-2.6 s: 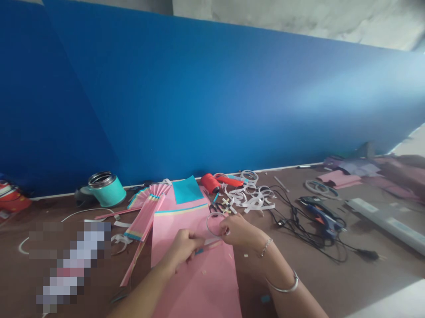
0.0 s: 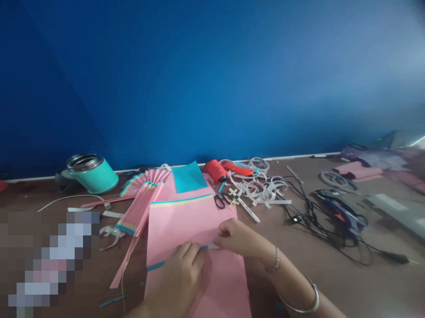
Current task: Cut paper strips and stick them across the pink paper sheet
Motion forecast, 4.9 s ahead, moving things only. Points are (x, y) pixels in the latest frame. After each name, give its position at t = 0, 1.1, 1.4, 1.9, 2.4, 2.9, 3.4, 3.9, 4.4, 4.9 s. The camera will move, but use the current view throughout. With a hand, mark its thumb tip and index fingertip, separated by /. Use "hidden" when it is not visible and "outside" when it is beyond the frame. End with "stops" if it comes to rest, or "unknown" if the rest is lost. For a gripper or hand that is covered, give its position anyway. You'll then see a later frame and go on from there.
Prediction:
left hand: (198, 265)/(208, 259) (198, 266)/(207, 260) (198, 267)/(207, 259) (198, 268)/(206, 255) (201, 266)/(209, 252) (202, 266)/(209, 249) (197, 265)/(210, 248) (196, 267)/(211, 248) (195, 266)/(210, 248) (192, 261)/(207, 245)
right hand: (220, 242)/(225, 247) (219, 242)/(228, 244) (219, 242)/(228, 245) (220, 242)/(225, 245) (219, 242)/(224, 245) (225, 241)/(224, 246) (239, 228)/(232, 225) (235, 242)/(233, 243) (235, 244)/(227, 239) (233, 236)/(224, 241)

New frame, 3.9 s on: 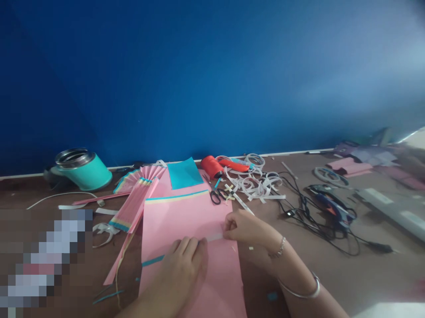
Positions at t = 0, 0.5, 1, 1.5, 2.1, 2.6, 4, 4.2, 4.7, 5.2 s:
left hand: (192, 262)/(206, 243) (191, 261)/(206, 243) (188, 255)/(203, 240) (181, 245)/(188, 244) (215, 241)/(220, 242) (213, 232)/(214, 239) (188, 258)/(202, 253) (188, 258)/(203, 252) (189, 260)/(202, 252) (192, 259)/(201, 253)
right hand: (230, 236)/(228, 237) (230, 238)/(223, 234) (229, 230)/(219, 236) (228, 231)/(217, 235) (224, 227)/(222, 234) (228, 230)/(221, 237) (211, 242)/(209, 247) (208, 240)/(210, 248) stops

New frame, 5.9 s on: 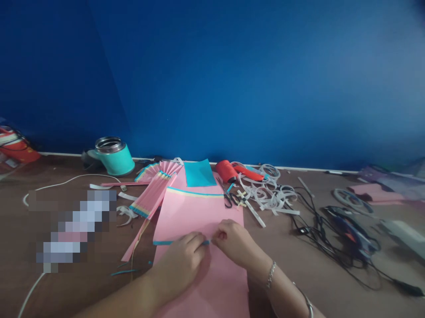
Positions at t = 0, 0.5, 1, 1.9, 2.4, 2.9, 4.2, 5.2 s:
pink paper sheet with blue and yellow edging: (193, 217) (192, 218) (192, 218) (192, 217) (187, 219) (187, 219) (187, 219) (184, 222)
left hand: (198, 254)/(209, 251) (198, 254)/(209, 250) (198, 255)/(208, 252) (198, 255)/(210, 251) (193, 256)/(207, 251) (192, 246)/(204, 248) (194, 249)/(206, 248) (196, 247)/(206, 248)
right hand: (217, 239)/(218, 243) (215, 241)/(217, 244) (220, 239)/(220, 247) (225, 230)/(223, 237) (259, 203)/(256, 208) (229, 245)/(229, 233) (229, 249)/(228, 238) (236, 233)/(230, 233)

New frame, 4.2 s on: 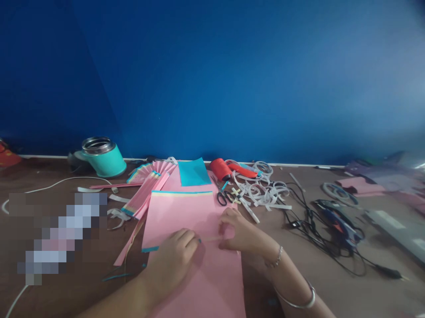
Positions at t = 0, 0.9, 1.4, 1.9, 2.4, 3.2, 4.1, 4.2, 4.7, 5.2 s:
short blue paper strip: (224, 185) (224, 185) (224, 185) (224, 185) (222, 197) (219, 220) (211, 234) stops
left hand: (189, 248)/(201, 246) (191, 246)/(201, 246) (191, 245)/(201, 247) (189, 246)/(202, 245) (185, 235)/(192, 239) (189, 243)/(201, 243) (188, 246)/(197, 248) stops
right hand: (224, 246)/(223, 235) (230, 229)/(225, 231) (233, 225)/(228, 222) (238, 191)/(233, 192) (229, 189)/(221, 185) (222, 221)/(216, 225) (217, 232)/(208, 227) stops

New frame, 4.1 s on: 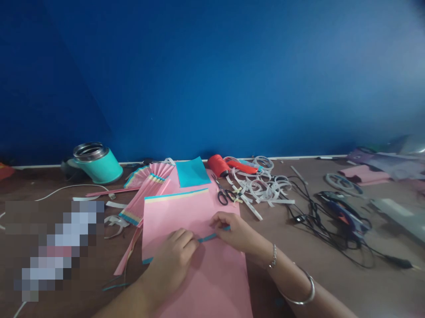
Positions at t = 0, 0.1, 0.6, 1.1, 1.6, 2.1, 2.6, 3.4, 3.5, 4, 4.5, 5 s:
left hand: (191, 249)/(200, 250) (191, 248)/(200, 249) (191, 246)/(199, 249) (190, 247)/(199, 250) (191, 247)/(200, 249) (192, 253)/(207, 243) (197, 257)/(207, 243) (196, 257)/(205, 243) (196, 256)/(205, 243) (196, 256)/(205, 243) (195, 257)/(205, 243) (193, 249)/(203, 236)
right hand: (219, 232)/(210, 228) (219, 232)/(210, 229) (219, 233)/(210, 229) (218, 233)/(210, 229) (218, 232)/(210, 230) (220, 233)/(210, 230) (222, 234)/(211, 229) (224, 232)/(220, 231) (224, 232)/(220, 231) (228, 232)/(223, 231) (232, 231)/(225, 230) (226, 224)/(221, 218)

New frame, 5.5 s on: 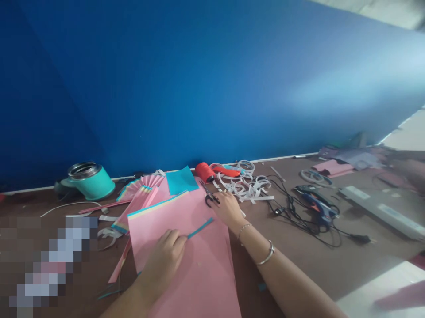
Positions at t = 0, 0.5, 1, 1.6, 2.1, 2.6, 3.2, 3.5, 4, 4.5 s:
black-handled scissors: (211, 199) (220, 209) (229, 219) (230, 217) (223, 223) (222, 223) (223, 224) stops
short blue paper strip: (203, 226) (198, 220) stops
right hand: (213, 200)/(212, 200) (222, 211)/(214, 201) (228, 221)/(234, 228) (229, 221)/(233, 229) (222, 228)/(226, 235) (220, 228)/(220, 230) (220, 230)/(220, 231) (220, 231)/(220, 232) (220, 231)/(220, 233) (221, 236)/(224, 237)

